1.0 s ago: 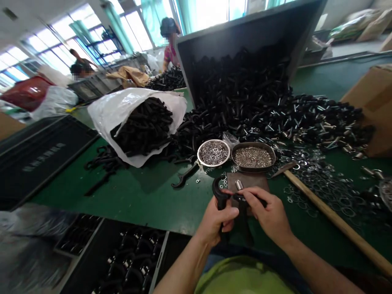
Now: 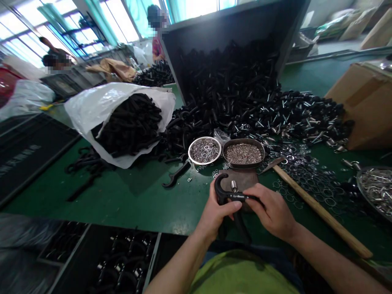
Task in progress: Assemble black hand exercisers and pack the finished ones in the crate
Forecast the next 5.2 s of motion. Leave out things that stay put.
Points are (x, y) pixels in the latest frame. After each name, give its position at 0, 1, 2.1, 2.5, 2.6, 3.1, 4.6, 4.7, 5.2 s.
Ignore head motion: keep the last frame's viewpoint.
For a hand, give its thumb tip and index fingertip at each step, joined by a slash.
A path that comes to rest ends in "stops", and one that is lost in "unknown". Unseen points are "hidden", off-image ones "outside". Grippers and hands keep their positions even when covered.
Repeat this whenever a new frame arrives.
black hand exerciser: (236, 206) (233, 205) (231, 200) (231, 200) (231, 200) (231, 200) (234, 203) stops
black hooked handle: (220, 200) (227, 207) (223, 199) (223, 199) (223, 199) (223, 200) (223, 198) (222, 199) (224, 195)
wooden-handled hammer: (312, 203) (312, 203) (312, 203) (312, 203) (312, 203) (312, 203) (262, 194) (266, 208) (288, 207)
left hand: (242, 204)/(223, 177) (246, 221)/(232, 188) (199, 152)/(201, 151) (199, 148)/(201, 147) (201, 151)/(202, 151) (219, 191)/(218, 186) (228, 206)/(223, 193) (227, 206)/(223, 194) (224, 205)/(232, 195)
right hand: (248, 196)/(243, 193) (235, 198)/(236, 201) (211, 146)/(210, 144) (226, 159)/(223, 160) (231, 170)/(230, 169) (233, 181)/(230, 183) (262, 198)/(250, 184) (260, 205)/(247, 191) (263, 191)/(256, 179)

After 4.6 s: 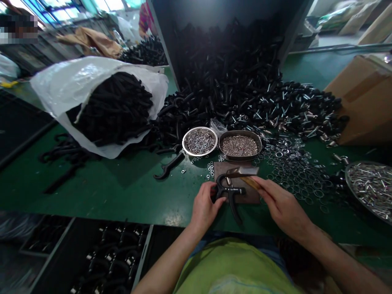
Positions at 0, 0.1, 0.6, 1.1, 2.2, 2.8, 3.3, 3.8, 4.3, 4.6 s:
black hand exerciser: (229, 196) (229, 196) (230, 194) (227, 187) (230, 191) (230, 191) (230, 191) (234, 190) stops
black hooked handle: (217, 191) (217, 191) (219, 188) (233, 192) (236, 196) stops
wooden-handled hammer: (260, 188) (263, 202) (284, 200) hidden hidden hidden hidden hidden (307, 191) (307, 191)
left hand: (223, 199)/(219, 186) (223, 199)/(218, 187) (219, 198)/(228, 188) (234, 198)/(232, 189) (217, 123)/(218, 124) (216, 127)/(215, 126) (227, 159)/(227, 161) (234, 186)/(233, 186) stops
right hand: (259, 192)/(248, 178) (257, 199)/(244, 185) (259, 184)/(252, 172) (252, 144)/(248, 143) (221, 128)/(221, 129) (221, 128)/(220, 128) (214, 132)/(216, 131) (214, 131)/(215, 131) (230, 129)/(225, 126) (239, 169)/(239, 168)

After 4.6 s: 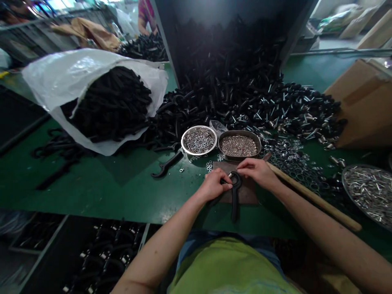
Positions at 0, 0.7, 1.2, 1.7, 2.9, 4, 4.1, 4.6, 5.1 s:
black hand exerciser: (233, 188) (234, 189) (232, 188) (233, 189) (230, 194) hidden hidden hidden (156, 195)
wooden-handled hammer: (307, 193) (307, 193) (300, 188) (281, 205) (274, 215) (315, 186) (324, 188) (318, 190) (318, 190)
black hand exerciser: hidden hidden hidden hidden hidden hidden hidden (189, 105) (193, 176)
left hand: (231, 187)/(231, 184) (231, 187)/(230, 184) (221, 198)/(230, 183) (221, 198)/(230, 184) (221, 197)/(221, 195) (208, 119)/(209, 115) (210, 117)/(211, 114) (199, 102)/(192, 100) (199, 176)/(201, 172)
right hand: (238, 169)/(238, 168) (229, 175)/(231, 172) (284, 179)/(290, 177) (272, 189)/(262, 173) (265, 205)/(254, 188) (287, 184)/(285, 176) (289, 181)/(285, 173) (275, 131)/(273, 131) (269, 132)/(269, 129)

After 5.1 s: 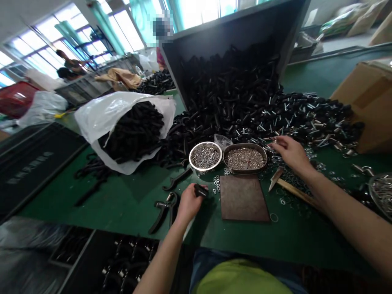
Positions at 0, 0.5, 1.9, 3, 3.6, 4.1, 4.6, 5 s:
black hand exerciser: (200, 191) (211, 195) (246, 220) (247, 217) (241, 208) (226, 204) (220, 203) (225, 204)
small metal spring: (273, 142) (259, 198) (251, 206) (254, 202) (250, 197) (229, 186) (213, 184) (219, 185)
adjusting screw with black knob: hidden hidden hidden hidden hidden hidden (251, 145) (235, 195)
left hand: (205, 191)/(207, 187) (214, 198)/(219, 190) (262, 231)/(256, 221) (254, 212)/(256, 219) (248, 213)/(248, 214) (223, 188)/(231, 199) (215, 187)/(219, 192) (223, 191)/(226, 196)
right hand: (272, 144)/(272, 141) (256, 197)/(256, 195) (246, 210)/(243, 205) (256, 213)/(250, 211) (248, 208)/(243, 210) (244, 139)/(249, 140) (254, 148)/(250, 145) (235, 194)/(232, 193)

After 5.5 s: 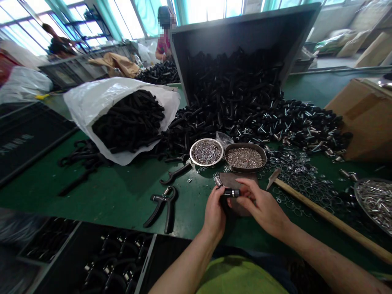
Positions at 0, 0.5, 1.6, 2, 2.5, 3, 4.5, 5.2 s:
black hand exerciser: (227, 198) (228, 193) (231, 199) (231, 199) (232, 199) (231, 199) (218, 198) (228, 207)
small metal spring: (218, 181) (227, 177) (236, 188) (237, 188) (238, 188) hidden (230, 184) (230, 187)
adjusting screw with black knob: (235, 193) (238, 194) hidden hidden hidden hidden hidden (222, 194)
left hand: (224, 189)/(227, 190) (233, 191)/(224, 185) (238, 211)/(232, 192) (237, 211)/(230, 192) (237, 212)/(229, 193) (236, 211)/(230, 192) (219, 187)/(220, 184) (220, 190)/(230, 194)
right hand: (238, 195)/(232, 186) (240, 188)/(236, 189) (212, 152)/(211, 152) (210, 152)/(209, 153) (209, 150)/(208, 151) (236, 185)/(232, 187) (232, 135)/(228, 137) (235, 197)/(237, 197)

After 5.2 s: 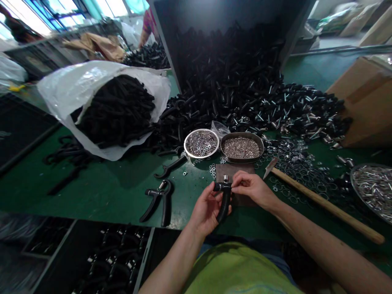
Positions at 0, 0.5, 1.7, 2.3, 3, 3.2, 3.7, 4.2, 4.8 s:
wooden-handled hammer: (315, 198) (315, 198) (304, 196) (291, 209) (302, 209) stops
black hand exerciser: (224, 199) (227, 196) (230, 194) (230, 195) (246, 195) (251, 204) (244, 203) (247, 210) (240, 200)
black hooked handle: (171, 167) (171, 167) (171, 167) (171, 167) (171, 167) (177, 166) (188, 177) (227, 198) (220, 194)
small metal spring: (225, 179) (234, 177) (239, 185) hidden hidden hidden (242, 179) (242, 183) (235, 184)
left hand: (215, 183)/(226, 187) (227, 184)/(232, 182) (237, 207)/(230, 188) (237, 207)/(230, 189) (204, 171)/(199, 162) (177, 159)/(173, 165) (200, 180)/(193, 176) (259, 218)/(243, 185) (244, 207)/(223, 169)
right hand: (231, 190)/(233, 189) (236, 190)/(236, 184) (287, 188)/(276, 174) (266, 196)/(257, 184) (248, 183)/(242, 179) (248, 188)/(246, 187) (248, 187)/(241, 184) (247, 196)/(241, 196) (245, 188)/(234, 198)

